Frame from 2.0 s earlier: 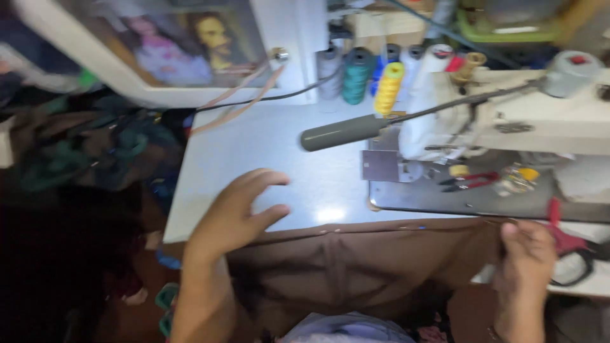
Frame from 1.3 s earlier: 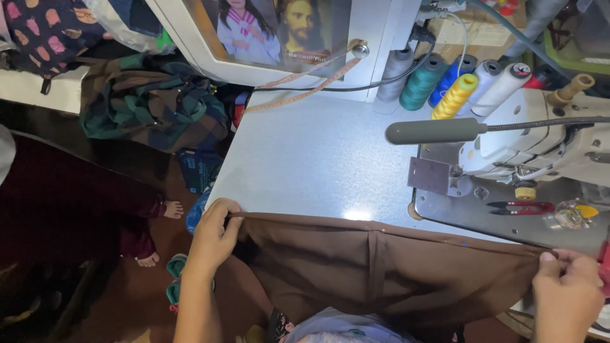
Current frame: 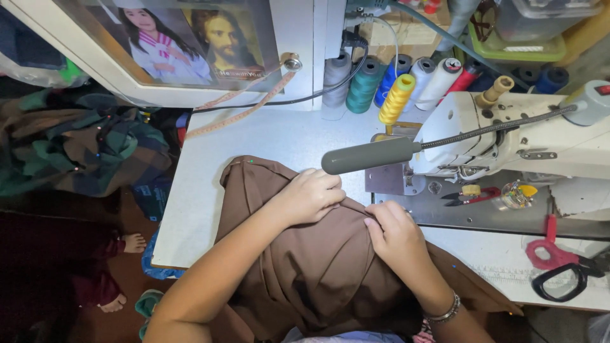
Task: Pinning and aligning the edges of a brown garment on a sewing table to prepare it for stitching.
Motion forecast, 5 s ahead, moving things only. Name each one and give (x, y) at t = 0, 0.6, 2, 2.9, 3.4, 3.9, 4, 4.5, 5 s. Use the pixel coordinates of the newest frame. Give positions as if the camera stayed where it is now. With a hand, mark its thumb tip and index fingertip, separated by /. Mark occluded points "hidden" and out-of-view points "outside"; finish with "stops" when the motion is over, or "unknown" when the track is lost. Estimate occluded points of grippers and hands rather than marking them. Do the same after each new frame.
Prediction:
brown garment: (334, 262) (332, 269) (306, 260) (311, 267) (317, 271) (322, 273) (323, 273) (326, 278) (324, 280)
left hand: (336, 198)/(336, 200) (351, 212)/(346, 209) (255, 163)/(248, 173) (239, 186)/(236, 185) (233, 189)/(228, 195) (228, 187)/(242, 185) (225, 188)/(242, 190) (294, 223)/(284, 183) (298, 235)/(295, 194)
right hand: (370, 221)/(367, 213) (364, 222)/(364, 213) (344, 204)/(342, 201) (344, 221)/(333, 218) (350, 229)/(335, 217) (355, 230)/(338, 216) (355, 230)/(337, 216) (354, 233)/(338, 214) (352, 236)/(334, 216)

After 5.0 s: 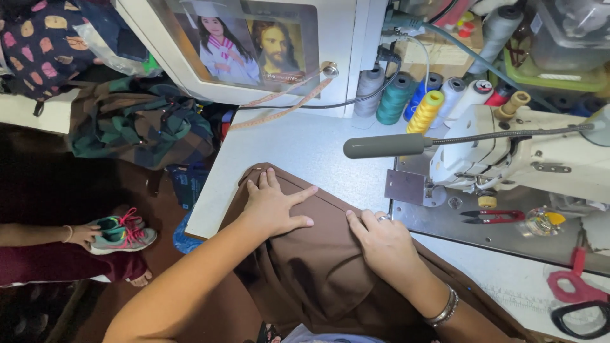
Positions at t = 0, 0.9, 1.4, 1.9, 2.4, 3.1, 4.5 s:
brown garment: (334, 269) (335, 268) (333, 266) (342, 262) (351, 264) (350, 261) (323, 255)
left hand: (315, 222)/(317, 187) (308, 223)/(314, 186) (319, 221)/(317, 187) (328, 228)/(327, 197) (328, 228)/(328, 198) (329, 228)/(330, 197) (287, 188)/(289, 178)
right hand: (366, 234)/(351, 213) (368, 232)/(356, 213) (368, 232)/(353, 210) (367, 231)/(358, 209) (556, 214)/(553, 204) (558, 224)/(559, 222) (338, 200)/(334, 203)

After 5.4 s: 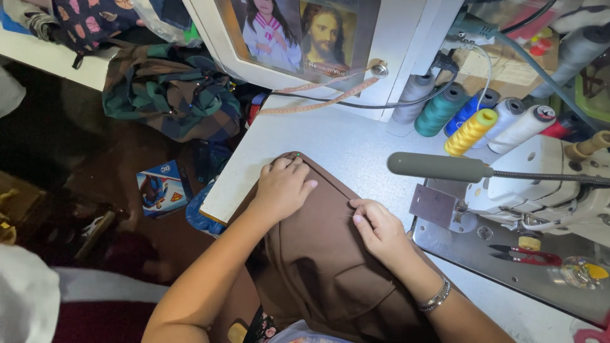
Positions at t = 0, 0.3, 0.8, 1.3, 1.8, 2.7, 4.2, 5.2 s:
sewing pin: hidden hidden (353, 210) (355, 209) hidden hidden (349, 199) (350, 195)
left hand: (315, 182)/(306, 174) (321, 179)/(304, 171) (340, 191)/(334, 191) (342, 197)/(331, 197) (323, 209)/(330, 195) (319, 212)/(329, 199) (329, 218)/(337, 202) (331, 219)/(340, 201)
right hand: (355, 215)/(357, 220) (356, 212)/(357, 216) (361, 211)/(359, 215) (363, 208)/(361, 212) (357, 203)/(360, 207) (348, 199)/(354, 204) (353, 200)/(358, 203) (355, 200)/(359, 201)

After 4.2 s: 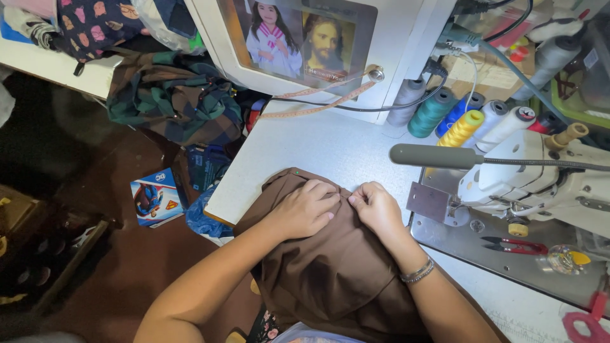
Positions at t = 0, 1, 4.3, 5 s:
brown garment: (334, 267) (339, 266) (334, 274) (347, 292)
left hand: (331, 215)/(339, 199) (332, 216)/(341, 198) (339, 214)/(339, 171) (333, 208)/(325, 211)
right hand: (353, 198)/(357, 201) (355, 198)/(358, 198) outside (423, 312)/(417, 293)

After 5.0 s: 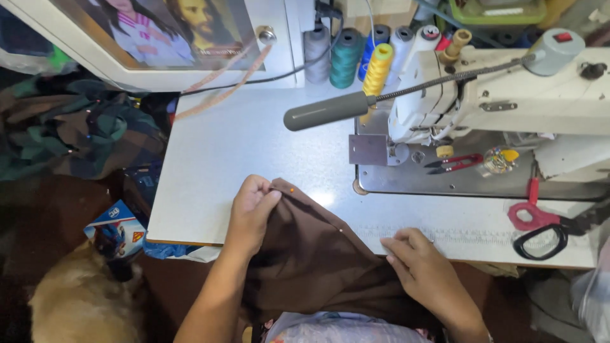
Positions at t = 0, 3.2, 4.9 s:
brown garment: (315, 267) outside (300, 294)
left hand: (275, 192)/(268, 197) outside (151, 261)/(128, 262)
right hand: (390, 257)/(382, 241) outside outside/(388, 322)

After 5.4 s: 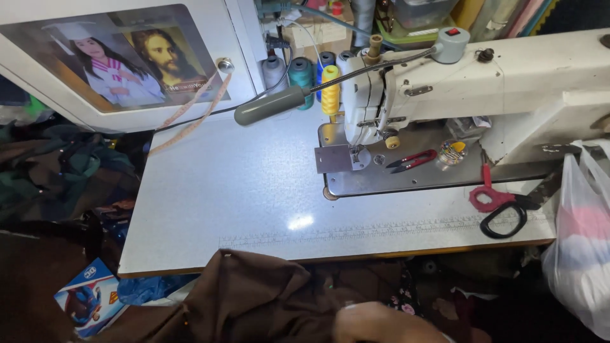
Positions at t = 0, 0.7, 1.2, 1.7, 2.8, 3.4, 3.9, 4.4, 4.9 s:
brown garment: (257, 305) (314, 252) (305, 235) (307, 232) (310, 239) stops
orange-headed sewing pin: hidden (321, 171) (310, 166) (312, 164) hidden hidden hidden hidden hidden
left hand: (261, 263)/(254, 263) (314, 177)/(309, 165) (301, 160)/(300, 149) (304, 157)/(301, 157) (299, 160)/(301, 156) (299, 160)/(301, 155) (294, 158)/(302, 150) stops

